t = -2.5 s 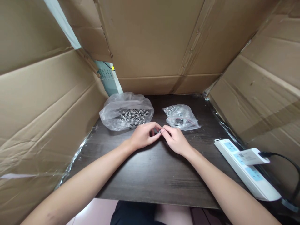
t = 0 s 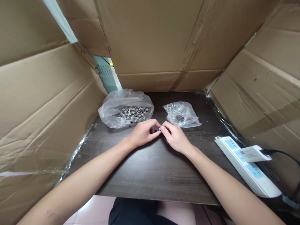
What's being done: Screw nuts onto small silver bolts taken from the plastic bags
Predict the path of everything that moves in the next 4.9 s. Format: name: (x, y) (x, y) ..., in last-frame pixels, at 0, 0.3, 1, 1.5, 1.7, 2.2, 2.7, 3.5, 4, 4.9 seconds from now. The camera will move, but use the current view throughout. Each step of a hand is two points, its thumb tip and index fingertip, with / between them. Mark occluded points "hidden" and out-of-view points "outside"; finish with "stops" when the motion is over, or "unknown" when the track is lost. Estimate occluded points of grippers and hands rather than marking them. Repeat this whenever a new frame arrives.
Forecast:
right hand: (161, 128)/(162, 134) (161, 129)/(162, 132) (161, 129)/(162, 133) (161, 128)/(163, 134) (161, 129)/(162, 132) (162, 131)/(161, 131) (161, 127)/(163, 134) (161, 127)/(165, 135) (161, 126)/(166, 135) (179, 115)/(183, 126)

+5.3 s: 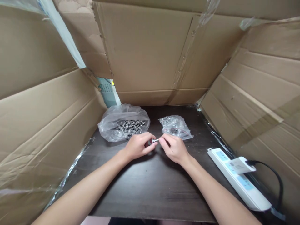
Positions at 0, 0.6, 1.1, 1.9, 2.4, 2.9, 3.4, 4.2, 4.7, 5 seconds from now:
small silver bolt: (155, 141) (135, 124) hidden hidden hidden hidden hidden hidden hidden hidden
small silver nut: (153, 141) (133, 125) hidden hidden hidden hidden hidden hidden hidden hidden
left hand: (156, 143)/(155, 141) (137, 125)/(136, 124) (136, 124)/(131, 128) (128, 122)/(127, 120) (134, 123)/(134, 120) (161, 150)/(169, 139) (159, 150)/(163, 140) (163, 151)/(169, 141) (161, 151)/(167, 141) (161, 151)/(167, 143)
right hand: (161, 137)/(163, 144) (176, 131)/(176, 124) (180, 130)/(181, 119) (178, 130)/(183, 128) (177, 133)/(177, 134) (165, 135)/(161, 128) (174, 129)/(173, 128) (172, 129)/(171, 131) (171, 136)/(169, 135) (171, 136)/(169, 136)

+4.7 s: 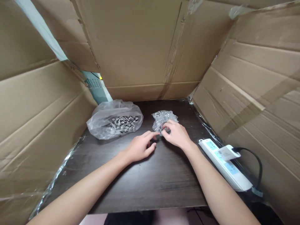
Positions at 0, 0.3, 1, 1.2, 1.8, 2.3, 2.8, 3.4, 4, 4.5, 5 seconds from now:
small silver bolt: hidden hidden hidden hidden hidden hidden (152, 133) (153, 137) (151, 135) (151, 132) (157, 141)
left hand: (154, 145)/(160, 135) (154, 146)/(160, 137) (153, 145)/(158, 138) (153, 145)/(159, 138) (152, 136)/(153, 136) (149, 130)/(151, 136) (151, 134)/(150, 138) (153, 139)/(153, 140) (152, 137)/(152, 137) (150, 134)/(151, 134) (155, 143)/(157, 143)
right hand: (164, 130)/(162, 130) (163, 130)/(162, 130) (167, 130)/(163, 129) (166, 127)/(163, 127) (153, 131)/(153, 133) (155, 134)/(149, 135) (167, 126)/(161, 127) (164, 128)/(163, 128) (155, 133)/(152, 134) (158, 132)/(152, 132) (157, 131)/(159, 122)

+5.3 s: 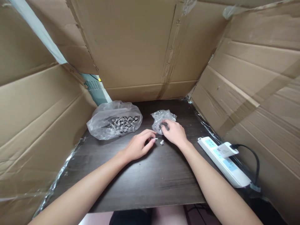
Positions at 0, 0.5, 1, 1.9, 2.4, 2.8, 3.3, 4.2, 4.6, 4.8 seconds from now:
small silver bolt: (155, 139) (155, 139) (156, 140) (160, 148) (160, 146) (162, 149) (153, 138) stops
small silver bolt: (162, 142) (162, 142) (162, 142) (162, 142) (160, 138) (157, 136) stops
left hand: (154, 140)/(156, 140) (155, 142)/(155, 142) (155, 142)/(155, 142) (159, 149)/(160, 150) (158, 148)/(159, 148) (160, 149)/(161, 150) (153, 139)/(153, 140) stops
right hand: (163, 125)/(161, 123) (172, 126)/(172, 115) (171, 124)/(169, 125) (170, 124)/(169, 122) (169, 125)/(168, 122) (168, 123)/(169, 122) stops

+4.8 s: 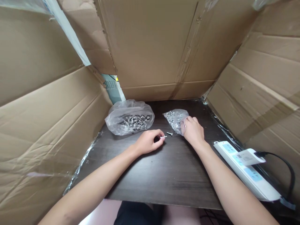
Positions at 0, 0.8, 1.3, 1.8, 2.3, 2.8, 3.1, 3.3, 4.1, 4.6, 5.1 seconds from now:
small silver bolt: (165, 137) (161, 130) (160, 131) (161, 131) (161, 131) (161, 132) (161, 131) (161, 130) (162, 133) (163, 136) (163, 133)
small silver nut: hidden (163, 129) (162, 130) (162, 130) (162, 131) (162, 131) (162, 131) (163, 130) (165, 134) (166, 136) (165, 133)
left hand: (164, 139)/(164, 140) (161, 132)/(161, 133) (161, 133)/(162, 134) (161, 133)/(161, 134) (161, 133)/(161, 134) (162, 134)/(163, 135) (161, 132)/(162, 133) (162, 132)/(162, 133) (163, 135)/(163, 136) (164, 137)/(165, 138) (163, 134)/(163, 135)
right hand: (183, 124)/(181, 125) (166, 129)/(161, 129) (165, 130)/(161, 131) (165, 132)/(164, 134) (164, 132)/(161, 130) (163, 132)/(165, 135) (164, 132)/(160, 131) (165, 132)/(160, 131) (164, 132)/(167, 139) (166, 130)/(168, 144) (169, 132)/(170, 141)

